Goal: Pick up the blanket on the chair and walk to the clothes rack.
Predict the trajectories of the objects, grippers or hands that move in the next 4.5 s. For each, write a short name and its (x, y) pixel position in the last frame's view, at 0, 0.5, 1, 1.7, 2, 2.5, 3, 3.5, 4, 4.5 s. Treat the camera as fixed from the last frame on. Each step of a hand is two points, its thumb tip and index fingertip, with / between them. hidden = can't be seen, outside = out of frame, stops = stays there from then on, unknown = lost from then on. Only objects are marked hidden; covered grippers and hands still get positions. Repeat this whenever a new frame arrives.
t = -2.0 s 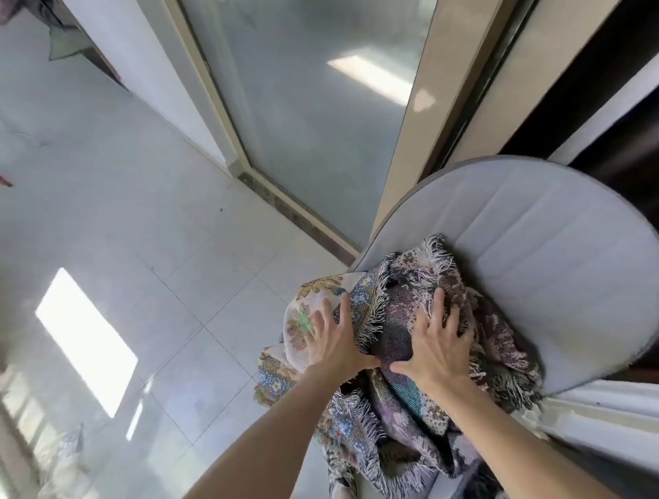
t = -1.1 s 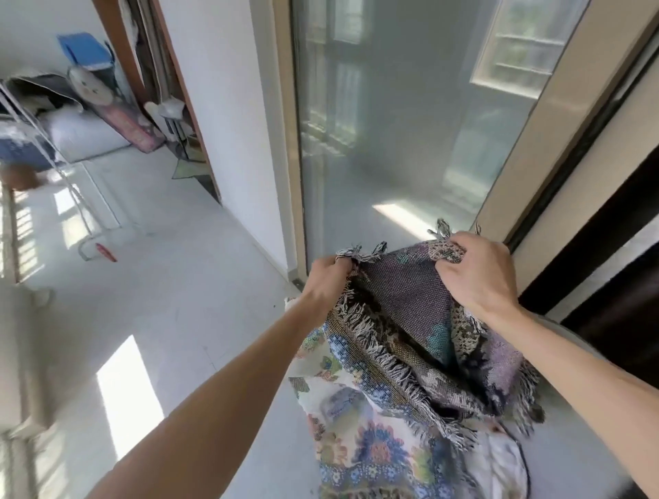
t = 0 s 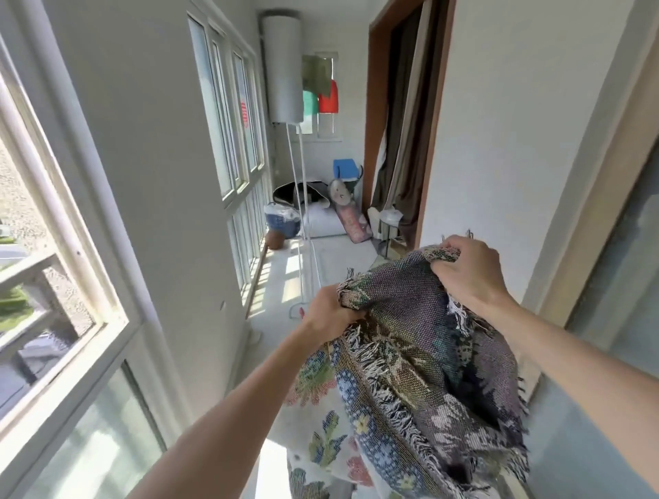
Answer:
floral fringed blanket: (402, 376) (348, 290) (329, 251) (344, 215) (332, 214) (309, 196) (320, 184) (329, 179) (305, 167) (295, 165)
left hand: (364, 316)/(360, 311) (326, 240)/(326, 237) (325, 210)/(308, 197) (327, 178)/(311, 188) (288, 171)/(283, 183) (264, 163)/(265, 172) (311, 154)/(307, 156) (315, 168)/(316, 165) (300, 147)/(299, 144) (284, 141)/(280, 138)
right hand: (434, 263)/(432, 251) (385, 222)/(385, 213) (379, 198)/(380, 192) (373, 176)/(379, 174) (366, 177)/(372, 179) (342, 164)/(346, 169) (331, 155)/(334, 159) (322, 152)/(326, 155) (321, 141)/(327, 144) (304, 147)/(310, 147)

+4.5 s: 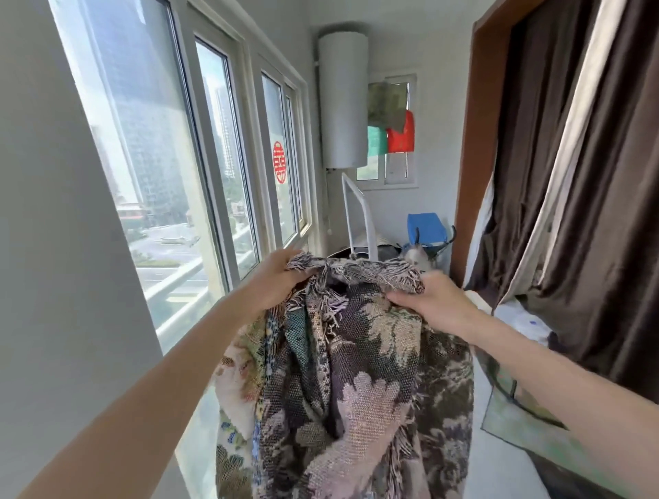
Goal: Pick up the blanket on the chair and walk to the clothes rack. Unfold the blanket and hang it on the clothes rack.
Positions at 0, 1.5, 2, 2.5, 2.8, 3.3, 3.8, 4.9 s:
floral fringed blanket: (345, 386) (407, 256) (378, 235) (356, 197) (339, 257) (362, 274) (378, 301) (383, 312)
left hand: (312, 270)/(303, 252) (308, 144)/(303, 140) (352, 136)/(313, 129) (320, 96)/(292, 87) (309, 198)/(300, 200) (335, 223)/(325, 224) (350, 316)/(355, 288) (358, 203)/(377, 195)
right hand: (384, 293)/(402, 282) (419, 161)/(444, 163) (434, 111)/(436, 114) (411, 57)/(399, 58) (375, 185)/(372, 190) (372, 219)/(366, 227) (402, 236)/(408, 246) (370, 256)/(374, 238)

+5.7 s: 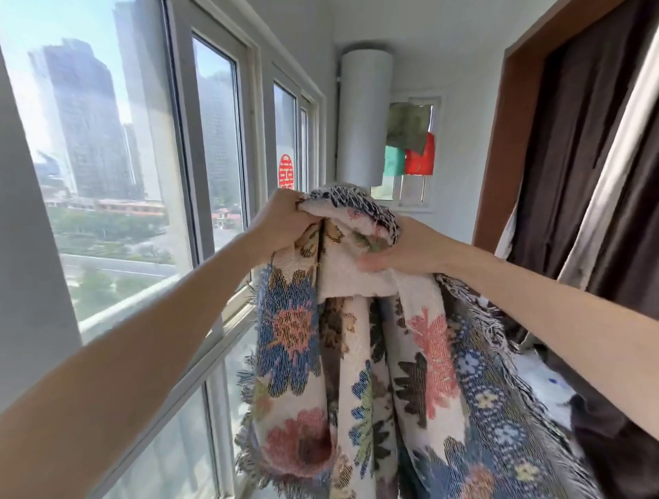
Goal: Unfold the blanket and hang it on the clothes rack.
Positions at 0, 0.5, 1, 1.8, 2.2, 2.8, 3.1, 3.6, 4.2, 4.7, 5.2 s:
floral fringed blanket: (381, 360) (359, 336) (392, 320) (405, 334) (412, 341) (409, 289) (424, 333) (361, 347) (352, 363) (364, 361) (354, 350)
left hand: (316, 216)/(315, 221) (345, 333)/(306, 263) (305, 281)/(307, 282) unknown
right hand: (351, 267)/(359, 231) (380, 207)/(385, 213) (425, 125)/(433, 144) unknown

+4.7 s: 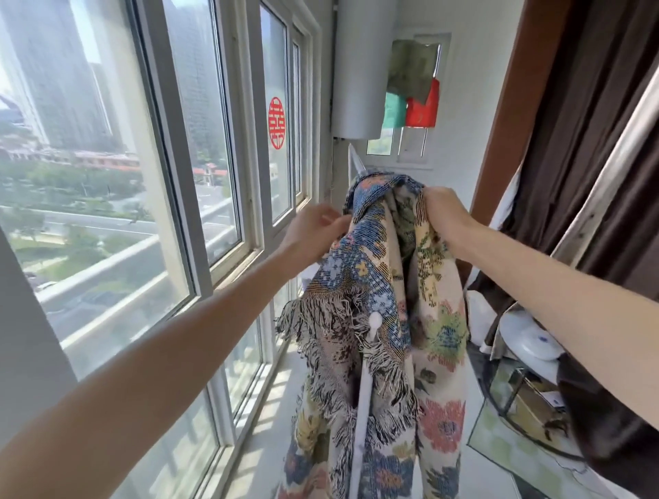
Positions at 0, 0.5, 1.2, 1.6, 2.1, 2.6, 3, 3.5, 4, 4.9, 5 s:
floral fringed blanket: (376, 340) (365, 328) (368, 319) (359, 293) (363, 286) (395, 287) (393, 274) (375, 258) (417, 261) (394, 245) (389, 247)
left hand: (348, 216)/(343, 221) (345, 212)/(350, 217) (390, 170)/(368, 183) (368, 171)/(344, 160) (350, 172)/(347, 176) (394, 182)/(367, 195) (405, 173)/(358, 195) (352, 171)/(348, 174) (375, 175)/(368, 168) (371, 209)/(382, 193) (373, 218)/(377, 204)
right hand: (418, 193)/(408, 211) (378, 205)/(380, 216) (420, 200)/(440, 222) (416, 193)/(415, 219) (401, 202)/(409, 220) (405, 209)/(395, 215) (392, 180)/(389, 188) (358, 178)/(352, 182) (373, 184)/(363, 176) (359, 190)/(355, 170) (360, 192)/(352, 179)

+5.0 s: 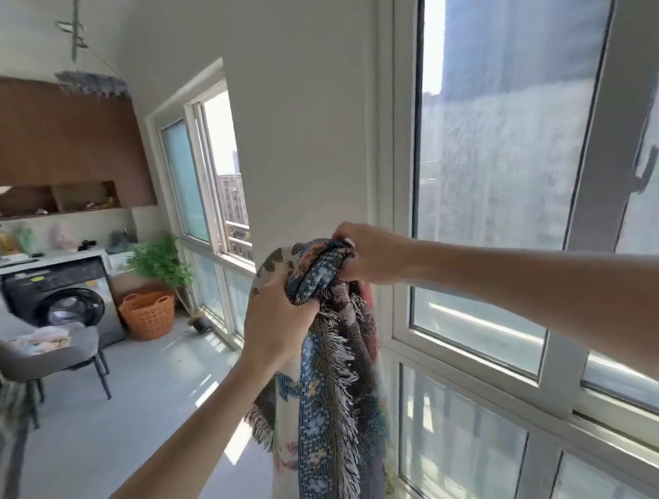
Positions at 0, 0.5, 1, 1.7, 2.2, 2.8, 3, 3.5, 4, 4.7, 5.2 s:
floral fringed blanket: (319, 376) (353, 385) (339, 411) (338, 411) (397, 404) (474, 476) outside outside outside outside outside
left hand: (317, 303)/(315, 287) (374, 240)/(350, 240) (362, 313)/(329, 304) (311, 244)/(321, 248) (461, 209)/(433, 230) (550, 284)/(534, 299) (591, 309)/(594, 312) (566, 437)/(581, 396) (622, 480)/(629, 460) outside outside
right hand: (338, 271)/(329, 247) (409, 177)/(397, 174) (374, 266)/(366, 266) (343, 285)/(365, 277) (440, 171)/(433, 185) (536, 277)/(575, 293) (595, 290)/(612, 313) outside outside outside outside

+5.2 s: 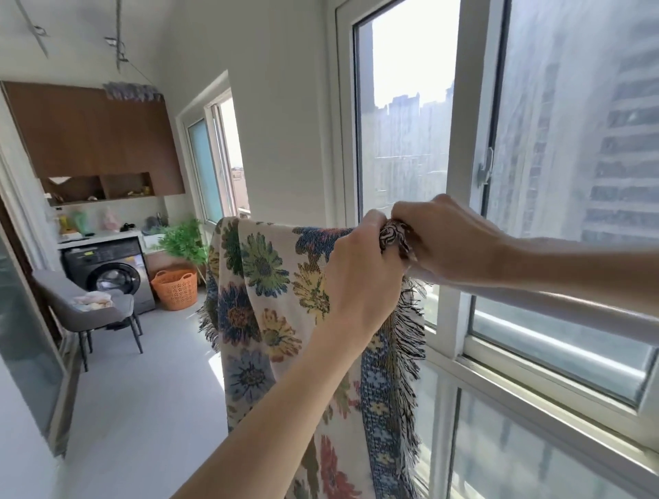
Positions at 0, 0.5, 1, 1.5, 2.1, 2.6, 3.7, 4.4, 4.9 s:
floral fringed blanket: (309, 345) (339, 350) (321, 356) (345, 361) (344, 362) (348, 374) (341, 390) (375, 415) (323, 378)
left hand: (384, 239)/(394, 244) (454, 243)/(456, 267) (429, 290)/(420, 283) (492, 257)/(494, 267) (523, 289)/(528, 294) (554, 241)/(582, 229) (529, 332)/(557, 339) (416, 385)/(410, 367) (266, 329)/(267, 327)
right hand: (397, 248)/(407, 248) (445, 263)/(476, 253) (456, 246)/(438, 263) (560, 223)/(518, 221) (569, 279)/(519, 280) (606, 245)/(551, 241) (620, 300)/(568, 279) (510, 369)/(512, 406) unknown

